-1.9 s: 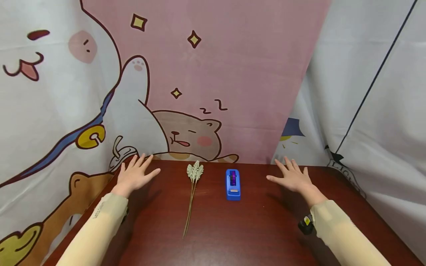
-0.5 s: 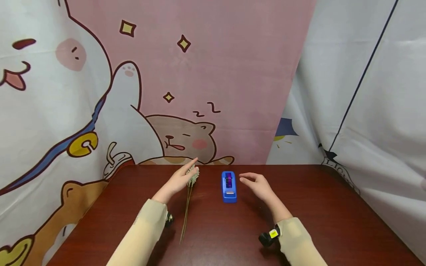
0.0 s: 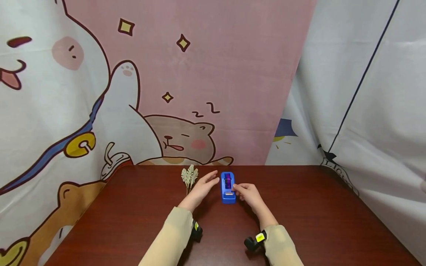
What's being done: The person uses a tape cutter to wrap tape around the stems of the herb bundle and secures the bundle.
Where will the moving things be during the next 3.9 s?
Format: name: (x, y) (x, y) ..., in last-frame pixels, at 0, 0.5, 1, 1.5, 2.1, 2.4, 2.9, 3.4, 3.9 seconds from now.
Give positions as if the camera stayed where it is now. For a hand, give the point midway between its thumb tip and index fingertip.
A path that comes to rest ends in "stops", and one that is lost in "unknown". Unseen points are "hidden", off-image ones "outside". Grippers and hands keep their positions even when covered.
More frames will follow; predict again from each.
left hand: (223, 175) (229, 180) (230, 183) stops
right hand: (239, 188) (238, 192) (238, 192) (235, 192) (233, 191) (233, 191) (236, 192) (234, 196) (234, 199)

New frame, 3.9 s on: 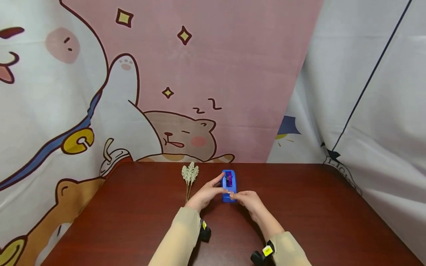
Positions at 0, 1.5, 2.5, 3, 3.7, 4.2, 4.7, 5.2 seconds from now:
translucent pink tape strip: (230, 190) (232, 196) (233, 202) (233, 206) (234, 208) stops
right hand: (236, 198) (238, 210) (238, 218) (239, 225) (240, 229) stops

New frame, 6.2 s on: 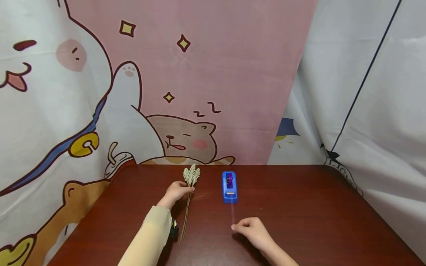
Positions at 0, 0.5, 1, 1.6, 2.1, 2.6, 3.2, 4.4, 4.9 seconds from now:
pale green herb bundle with long stems: (189, 196) (190, 195) (190, 195) (187, 183) (185, 173) (176, 181) (189, 232) (244, 210) (245, 212)
translucent pink tape strip: (232, 211) (232, 210) (232, 210) (233, 210) (234, 207) (235, 204) (234, 199) (233, 202) (234, 205)
left hand: (194, 188) (195, 196) (193, 195) (192, 178) (192, 171) (184, 183) (189, 235) (241, 216) (239, 217)
right hand: (238, 230) (238, 230) (239, 230) (239, 230) (241, 225) (244, 219) (242, 211) (241, 212) (241, 218)

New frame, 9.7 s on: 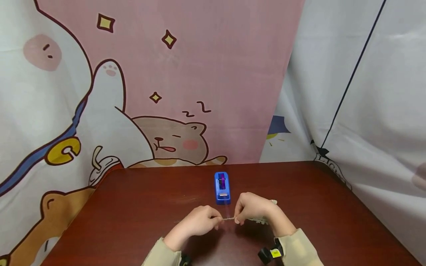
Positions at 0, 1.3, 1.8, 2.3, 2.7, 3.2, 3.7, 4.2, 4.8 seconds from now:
pale green herb bundle with long stems: (234, 218) (233, 216) (234, 215) (233, 214) (235, 214) (235, 213) (234, 212) stops
left hand: (227, 223) (227, 220) (226, 220) (225, 219) (226, 218) (225, 215) (223, 217) (222, 215) (223, 213)
right hand: (241, 223) (237, 220) (237, 219) (236, 219) (237, 218) (236, 217) (236, 216) (236, 215) (236, 213)

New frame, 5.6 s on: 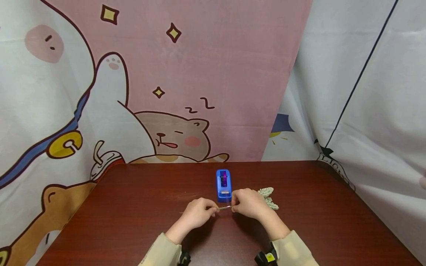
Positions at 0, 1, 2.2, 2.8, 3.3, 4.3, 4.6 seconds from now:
left hand: (222, 211) (222, 209) (223, 209) (225, 206) stops

